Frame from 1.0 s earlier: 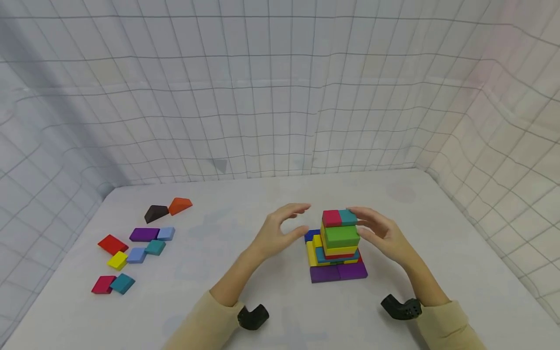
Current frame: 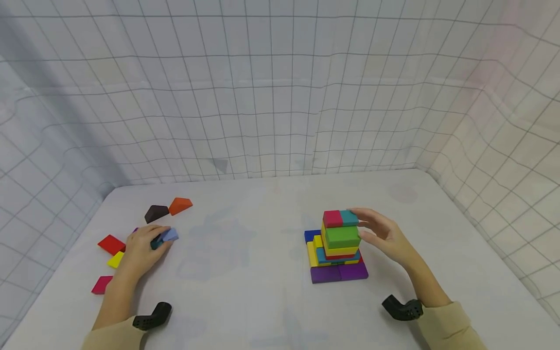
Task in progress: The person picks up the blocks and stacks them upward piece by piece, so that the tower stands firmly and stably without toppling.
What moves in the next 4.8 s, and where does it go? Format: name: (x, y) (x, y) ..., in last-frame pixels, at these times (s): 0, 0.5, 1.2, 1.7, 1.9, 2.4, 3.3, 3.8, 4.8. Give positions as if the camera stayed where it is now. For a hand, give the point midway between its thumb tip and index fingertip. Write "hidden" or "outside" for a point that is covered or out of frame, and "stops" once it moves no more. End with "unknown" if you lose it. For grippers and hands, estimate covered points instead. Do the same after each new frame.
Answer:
light blue square block: (170, 234) (210, 223) (329, 237) (336, 233) stops
left hand: (161, 235) (203, 224) (321, 239) (329, 236) (329, 235) (329, 235) (329, 232) (329, 231) (203, 235)

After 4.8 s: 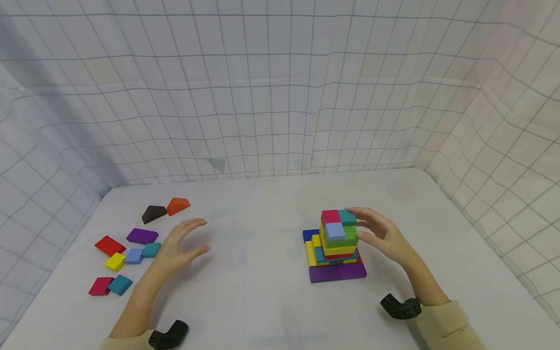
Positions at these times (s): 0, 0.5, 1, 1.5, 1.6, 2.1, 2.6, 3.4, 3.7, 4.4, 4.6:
teal square block: (151, 250) (152, 251) (179, 238) (293, 220) (313, 222) (354, 229) stops
left hand: (201, 236) (147, 252) (172, 240) (285, 223) (305, 225) (345, 232) (344, 234) (328, 229) (328, 228) (234, 230) (182, 236)

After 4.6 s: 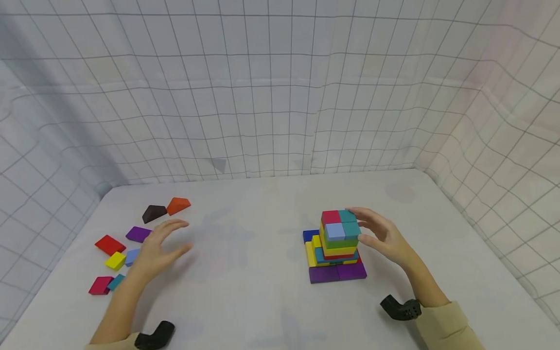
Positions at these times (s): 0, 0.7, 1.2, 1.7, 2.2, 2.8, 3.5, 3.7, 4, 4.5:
light blue square block: (131, 257) (141, 256) (151, 255) (221, 223) (316, 210) (332, 214) stops
left hand: (183, 235) (141, 257) (146, 256) (214, 226) (309, 213) (326, 216) (288, 216) (240, 226) (166, 250) (117, 284)

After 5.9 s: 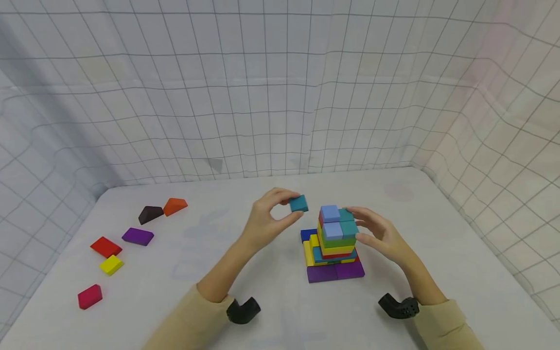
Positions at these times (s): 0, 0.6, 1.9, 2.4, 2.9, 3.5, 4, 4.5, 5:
teal square block: (298, 204) (348, 209) stops
crimson square block: (90, 297) (90, 297) (90, 297) (90, 297) (90, 297) (92, 295) (101, 293) (101, 297) (137, 275)
left hand: (292, 206) (341, 211) (336, 212) (266, 221) (121, 266) (82, 297) (96, 291) (100, 295) (138, 273)

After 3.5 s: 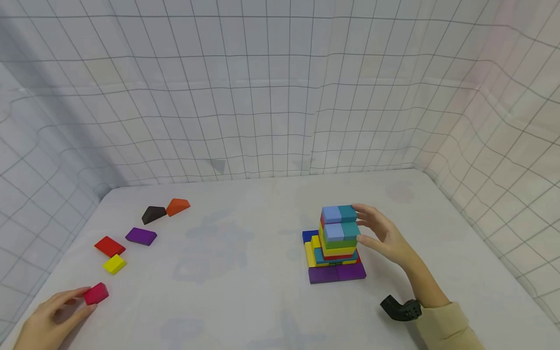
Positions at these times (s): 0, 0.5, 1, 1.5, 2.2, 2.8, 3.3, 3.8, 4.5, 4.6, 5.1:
crimson square block: (96, 294) (106, 291) (105, 296) (141, 274) (289, 229) (332, 230) stops
left hand: (86, 296) (100, 291) (104, 294) (141, 273) (285, 232) (327, 233) (331, 232) (332, 230) (327, 230) stops

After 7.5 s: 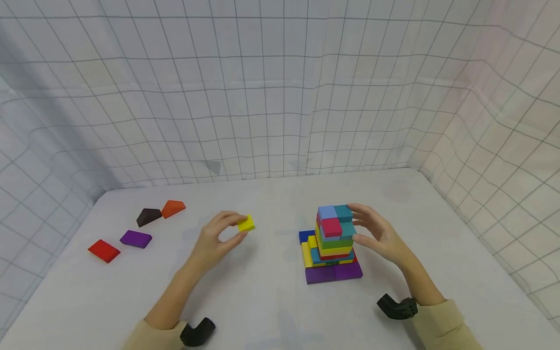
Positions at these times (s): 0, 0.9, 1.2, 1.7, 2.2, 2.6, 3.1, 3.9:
yellow square block: (246, 224) (349, 222) stops
left hand: (236, 227) (340, 226) (342, 228) (340, 230) (331, 223) (327, 224) (328, 225) (205, 215)

